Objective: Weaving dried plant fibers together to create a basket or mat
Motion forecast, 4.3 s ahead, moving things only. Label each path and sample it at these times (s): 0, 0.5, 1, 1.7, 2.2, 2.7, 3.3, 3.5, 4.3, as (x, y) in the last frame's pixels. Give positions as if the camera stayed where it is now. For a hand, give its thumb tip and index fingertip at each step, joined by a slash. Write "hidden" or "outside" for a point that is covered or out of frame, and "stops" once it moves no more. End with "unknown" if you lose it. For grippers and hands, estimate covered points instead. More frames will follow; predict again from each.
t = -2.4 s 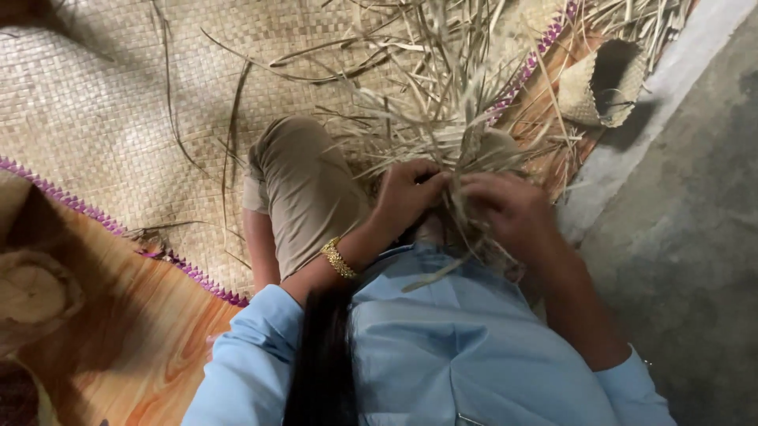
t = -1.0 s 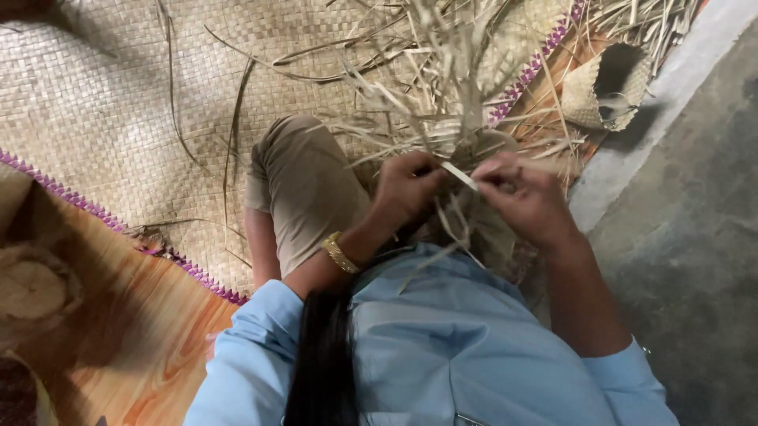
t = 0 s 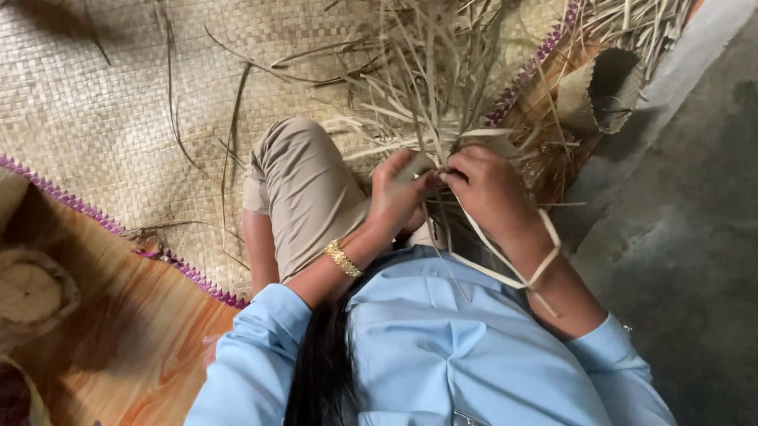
partly woven basket with loose fiber strands: (441, 144) (448, 155) (443, 145) (442, 151) (446, 156) (450, 157) (445, 156) stops
left hand: (437, 178)/(429, 165) (444, 193)/(435, 195) (421, 193)/(432, 176) (441, 203)/(440, 194) (441, 199)/(444, 191) (445, 201)/(443, 198) (444, 203)/(439, 204) (430, 204)/(431, 211) (419, 188)/(442, 199)
right hand: (446, 175)/(446, 166) (392, 241)/(395, 253) (428, 210)/(436, 213) (448, 184)/(447, 185) (480, 187)/(478, 176) (458, 189)/(455, 184) (452, 191)/(448, 185) (452, 193)/(448, 186) (453, 198)/(449, 190)

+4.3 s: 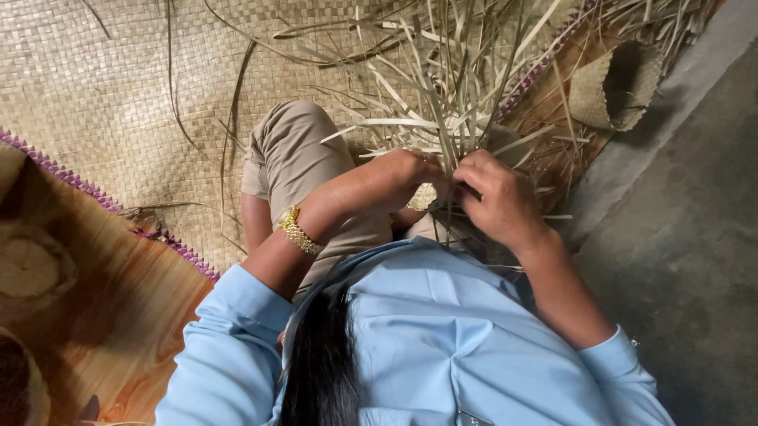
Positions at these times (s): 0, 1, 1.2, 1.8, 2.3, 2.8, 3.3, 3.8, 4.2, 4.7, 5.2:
partly woven basket with loose fiber strands: (450, 147) (450, 147) (453, 146) (451, 144) (449, 137) (450, 137) (448, 136) (447, 128) (445, 120) (436, 120) (434, 131)
left hand: (423, 179)/(446, 192) (448, 190)/(454, 181) (448, 188)/(447, 178) (433, 181)/(438, 176) (450, 184)/(456, 191) (441, 182)/(445, 174) (435, 175)/(439, 164) (440, 176)/(443, 167) (445, 175)/(443, 168) (440, 178)/(446, 170) (428, 173)/(435, 170)
right hand: (457, 190)/(454, 182) (459, 184)/(457, 180) (461, 182)/(455, 176) (568, 163)/(580, 130) (452, 172)/(454, 169) (447, 205)/(446, 204) (465, 198)/(461, 192) (455, 194)/(452, 184) (469, 163)/(463, 162) (453, 161)/(445, 155) (444, 167)/(440, 163)

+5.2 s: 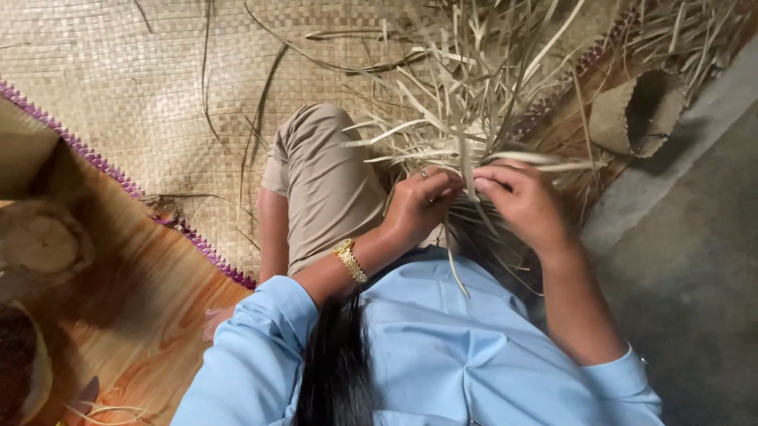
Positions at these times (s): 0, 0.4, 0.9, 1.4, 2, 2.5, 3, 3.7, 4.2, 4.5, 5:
partly woven basket with loose fiber strands: (468, 148) (471, 155) (468, 157) (471, 156) (464, 152) (468, 154) (475, 160) (458, 143) (470, 161) stops
left hand: (457, 188)/(464, 186) (465, 202)/(469, 202) (461, 200)/(458, 194) (461, 195)/(463, 199) (458, 194)/(463, 201) (458, 186)/(463, 175) (461, 189)/(460, 182) (453, 180)/(448, 172) (455, 182)/(450, 195) (445, 188)/(450, 191) (454, 192)/(464, 196)
right hand: (474, 184)/(471, 179) (465, 175)/(476, 181) (469, 230)/(466, 220) (483, 189)/(487, 191) (468, 188)/(464, 173) (492, 175)/(490, 175) (469, 218)/(442, 209) (462, 172)/(465, 165) (393, 262)/(386, 261) (407, 265)/(383, 260) (465, 229)/(458, 207)

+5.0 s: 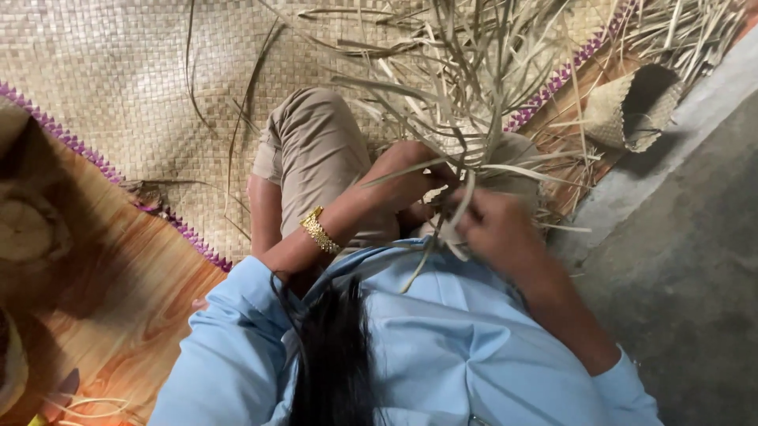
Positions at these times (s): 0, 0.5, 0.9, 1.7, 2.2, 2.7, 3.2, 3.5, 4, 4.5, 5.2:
left hand: (447, 181)/(457, 185) (445, 186)/(454, 186) (453, 208)/(460, 199) (450, 200)/(455, 196) (436, 184)/(449, 186) (456, 190)/(467, 183) (460, 178)/(463, 169) (457, 181)/(460, 170) (462, 190)/(465, 188) (454, 187)/(454, 180) (455, 191)/(459, 191)
right hand: (458, 219)/(451, 196) (450, 216)/(462, 221) (474, 185)/(473, 189) (470, 200)/(466, 192) (467, 189)/(462, 183) (468, 182)/(469, 177) (463, 197)/(468, 187) (482, 189)/(490, 182) (476, 181)/(478, 182) (459, 211)/(463, 205) (495, 176)/(485, 178)

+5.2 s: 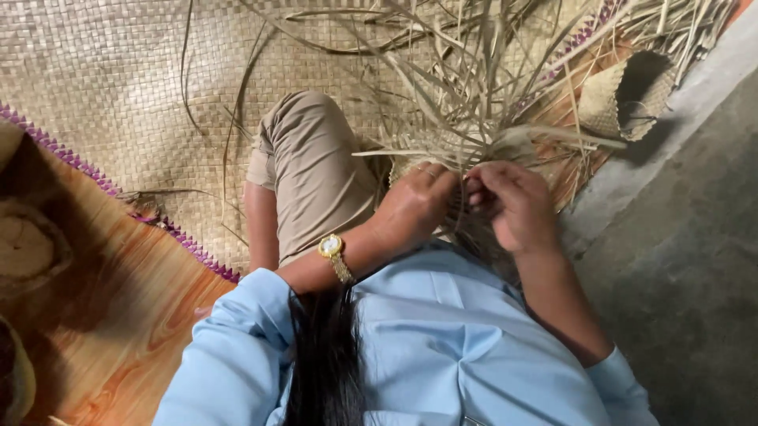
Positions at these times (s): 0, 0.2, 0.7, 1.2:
left hand: (450, 188)/(454, 188) (434, 182)/(437, 175) (441, 188)/(443, 193) (449, 184)/(446, 185)
right hand: (489, 171)/(480, 173) (498, 171)/(482, 175) (451, 170)/(455, 164) (467, 172)/(473, 169)

